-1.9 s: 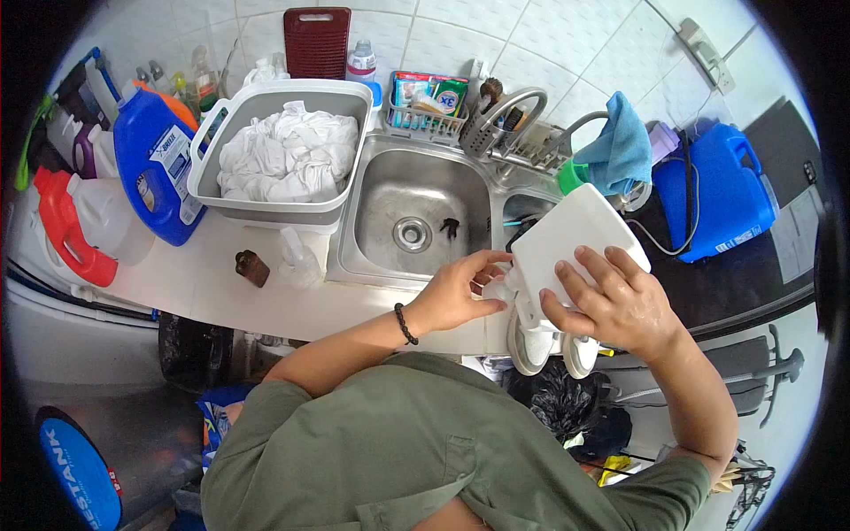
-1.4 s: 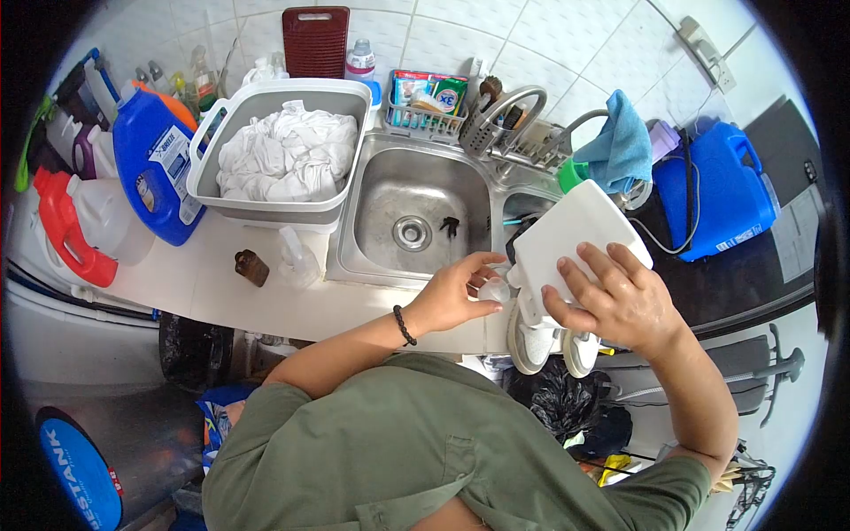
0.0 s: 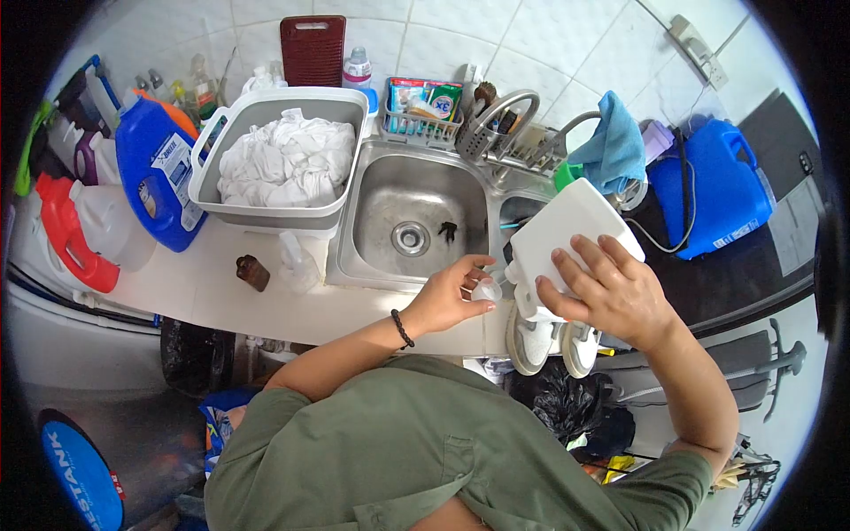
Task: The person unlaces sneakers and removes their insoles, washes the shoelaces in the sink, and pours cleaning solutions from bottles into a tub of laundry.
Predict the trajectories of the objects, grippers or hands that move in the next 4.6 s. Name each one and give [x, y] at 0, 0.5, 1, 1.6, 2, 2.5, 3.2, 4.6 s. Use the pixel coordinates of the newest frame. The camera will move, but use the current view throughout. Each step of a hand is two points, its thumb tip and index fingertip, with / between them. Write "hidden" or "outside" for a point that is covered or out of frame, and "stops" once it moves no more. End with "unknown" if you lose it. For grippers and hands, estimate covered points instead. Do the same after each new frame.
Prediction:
white jug with orange label: [570, 246] [573, 250] [571, 253] [570, 255] [567, 254] [560, 253] [555, 260] [527, 269]
small translucent plastic cup: [486, 289] [487, 292] [486, 296] [487, 294] [487, 294] [486, 290] [483, 293] [456, 283]
left hand: [489, 308]/[491, 261] [491, 310]/[492, 261] [489, 312]/[493, 263] [491, 314]/[492, 266] [491, 312]/[491, 263] [490, 309]/[489, 260] [488, 310]/[486, 262] [461, 299]/[456, 256]

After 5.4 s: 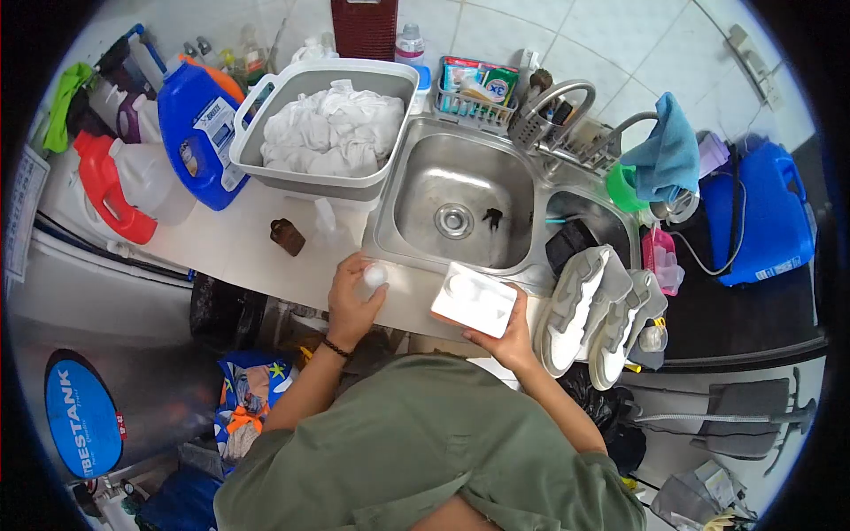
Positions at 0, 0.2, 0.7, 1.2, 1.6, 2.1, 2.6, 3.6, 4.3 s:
white jug with orange label: [474, 300] [474, 302] [474, 302] [474, 299] [507, 305] [517, 297] [440, 159] [283, 28] [281, 41]
white screw cap: hidden hidden hidden hidden [521, 294] [513, 278] [422, 111] outside [290, 3]
left hand: [383, 286]/[364, 257] [377, 289]/[359, 262] [427, 337]/[396, 281] [461, 330]/[459, 266] [492, 330]/[492, 268] [501, 324]/[498, 265] [448, 210]/[408, 121] [267, 160]/[266, 147] [270, 161]/[269, 147]
right hand: [466, 338]/[500, 281] [560, 291]/[552, 249] [678, 326]/[682, 320] [653, 340]/[664, 332] [531, 312]/[522, 287] [523, 309]/[552, 287] [469, 147]/[479, 135] [286, 4]/[297, 5] [285, 10]/[286, 13]

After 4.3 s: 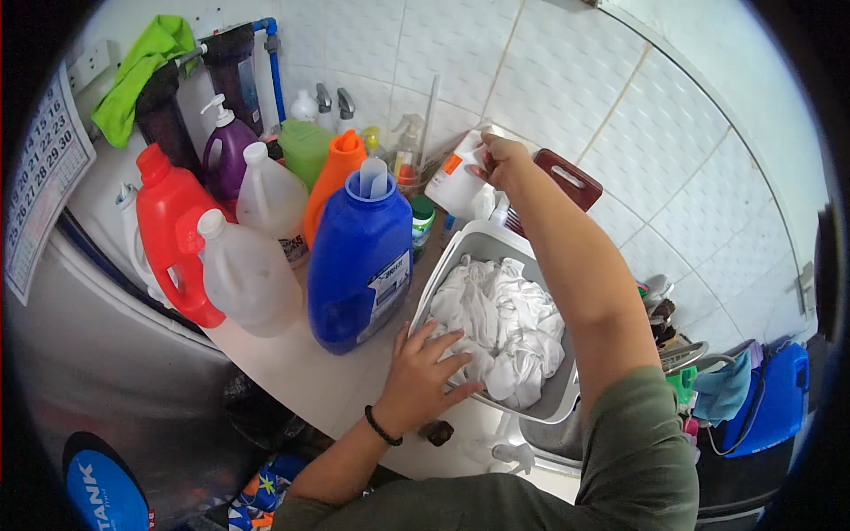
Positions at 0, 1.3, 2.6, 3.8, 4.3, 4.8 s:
left hand: [477, 387]/[469, 361] [597, 443]/[608, 425] unknown
right hand: [480, 134]/[479, 139] [710, 428]/[715, 403] outside outside outside outside

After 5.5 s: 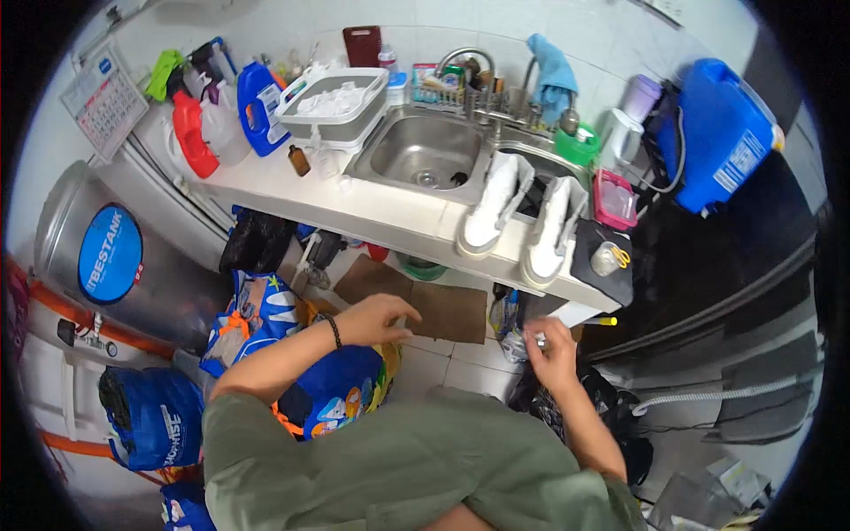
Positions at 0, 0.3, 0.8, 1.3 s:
left hand: [410, 337]/[417, 320] [354, 239]/[349, 224] [302, 176]/[274, 172] [296, 168]/[284, 167]
right hand: [526, 337]/[530, 331] [444, 236]/[445, 228] [350, 191]/[354, 167] [347, 182]/[346, 165]

